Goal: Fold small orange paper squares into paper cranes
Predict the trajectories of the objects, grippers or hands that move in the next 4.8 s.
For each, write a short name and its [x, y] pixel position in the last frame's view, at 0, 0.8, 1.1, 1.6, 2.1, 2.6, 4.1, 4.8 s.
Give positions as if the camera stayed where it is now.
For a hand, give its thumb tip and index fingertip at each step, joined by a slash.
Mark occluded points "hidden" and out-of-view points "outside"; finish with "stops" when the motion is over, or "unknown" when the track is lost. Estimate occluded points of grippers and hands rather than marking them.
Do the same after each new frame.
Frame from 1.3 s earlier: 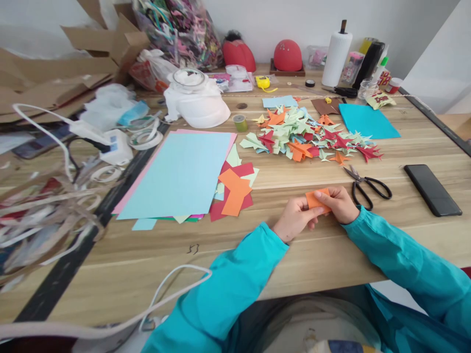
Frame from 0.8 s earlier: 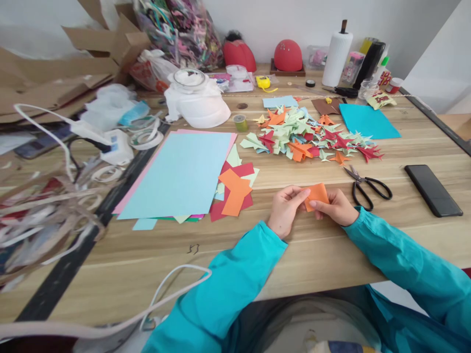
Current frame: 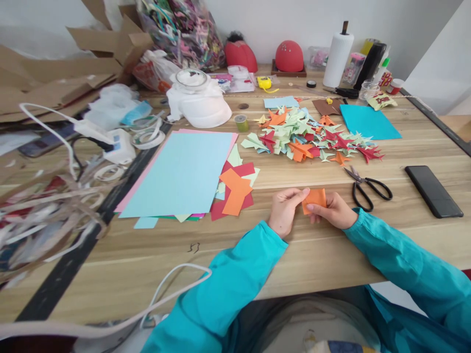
small folded orange paper: [314, 200] [312, 199] [314, 192] [307, 185] [309, 183] [304, 176] [308, 180] [306, 183]
left hand: [310, 189]/[306, 204] [301, 182]/[305, 193] [311, 190]/[312, 192] [306, 184]/[304, 181] [310, 181]/[309, 176] [305, 172]/[304, 169] [307, 174]/[309, 172] [310, 175]/[311, 179]
right hand: [307, 208]/[310, 217] [306, 209]/[309, 217] [309, 200]/[310, 211] [316, 193]/[316, 178] [319, 192]/[314, 175] [311, 184]/[312, 168] [316, 187]/[309, 188] [312, 183]/[311, 179]

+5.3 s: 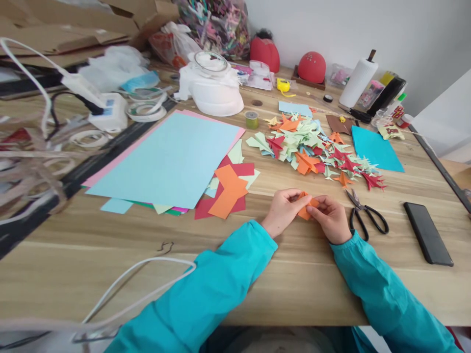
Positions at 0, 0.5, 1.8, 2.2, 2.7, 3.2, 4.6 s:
right hand: [306, 209]/[310, 205] [307, 209]/[310, 204] [309, 205]/[311, 216] [309, 206]/[313, 218] [310, 206]/[314, 218] [311, 205]/[316, 218] [309, 207]/[309, 212]

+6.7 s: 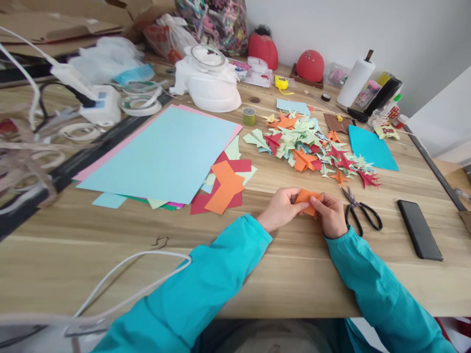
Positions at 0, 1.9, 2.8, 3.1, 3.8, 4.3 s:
left hand: [315, 205]/[312, 201] [319, 204]/[317, 203] [318, 204]/[315, 207] [312, 198]/[309, 199] [311, 198]/[309, 190] [312, 197]/[308, 190]
right hand: [311, 197]/[317, 209] [325, 191]/[312, 207] [318, 192]/[312, 202] [315, 194]/[311, 201] [312, 198]/[309, 197] [312, 198]/[311, 195]

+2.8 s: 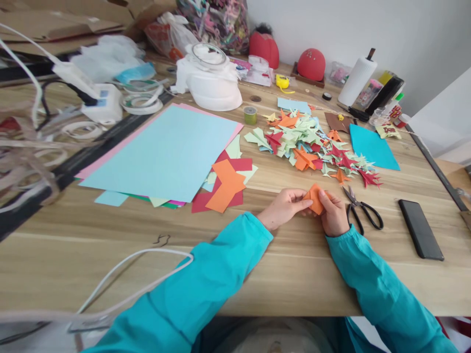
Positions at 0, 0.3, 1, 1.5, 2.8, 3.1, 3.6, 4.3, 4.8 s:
left hand: [319, 203]/[316, 206] [313, 197]/[310, 198] [312, 197]/[310, 189] [313, 196]/[309, 189] [309, 197]/[304, 198] [309, 199]/[303, 201] [307, 199]/[302, 199] [307, 197]/[299, 190] [308, 198]/[303, 189]
right hand: [319, 191]/[313, 201] [316, 193]/[312, 200] [313, 197]/[310, 196] [312, 197]/[312, 194] [310, 198]/[309, 193] stops

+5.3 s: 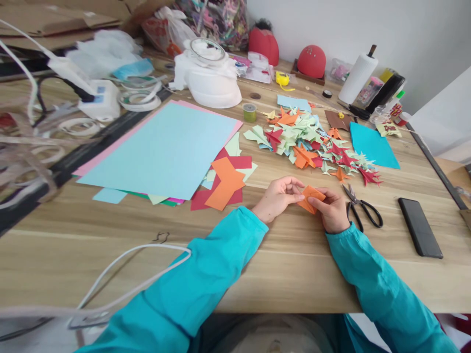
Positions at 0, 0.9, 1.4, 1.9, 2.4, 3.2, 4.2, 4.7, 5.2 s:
left hand: [307, 197]/[304, 188] [308, 195]/[307, 190] [309, 193]/[305, 184] [309, 199]/[307, 195] [311, 204]/[309, 198] [312, 202]/[309, 196] [310, 195]/[310, 189] stops

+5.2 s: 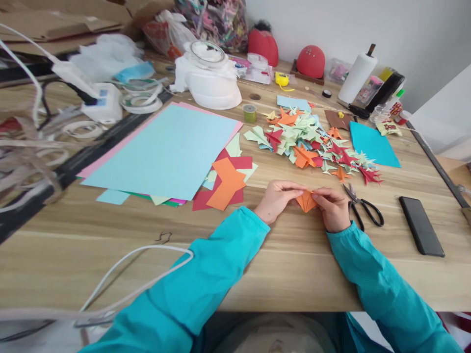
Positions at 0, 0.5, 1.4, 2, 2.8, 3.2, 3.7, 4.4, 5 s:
small folded orange paper: [305, 201] [306, 201] [304, 201] [307, 204] [310, 209] [310, 217] [312, 219] [314, 214] [316, 203]
left hand: [306, 192]/[308, 188] [315, 196]/[313, 195] [309, 197]/[308, 195] [311, 194]/[309, 199] [314, 199]/[310, 202] [319, 205]/[309, 210] [318, 209]/[315, 213] [318, 203]/[310, 209] [320, 212]/[313, 203]
right hand: [312, 195]/[313, 193] [312, 196]/[312, 191] [312, 194]/[309, 197] [313, 194]/[312, 201] [315, 196]/[314, 202] [308, 204]/[317, 218] [310, 202]/[322, 220] [317, 195]/[322, 215] [328, 185]/[322, 209]

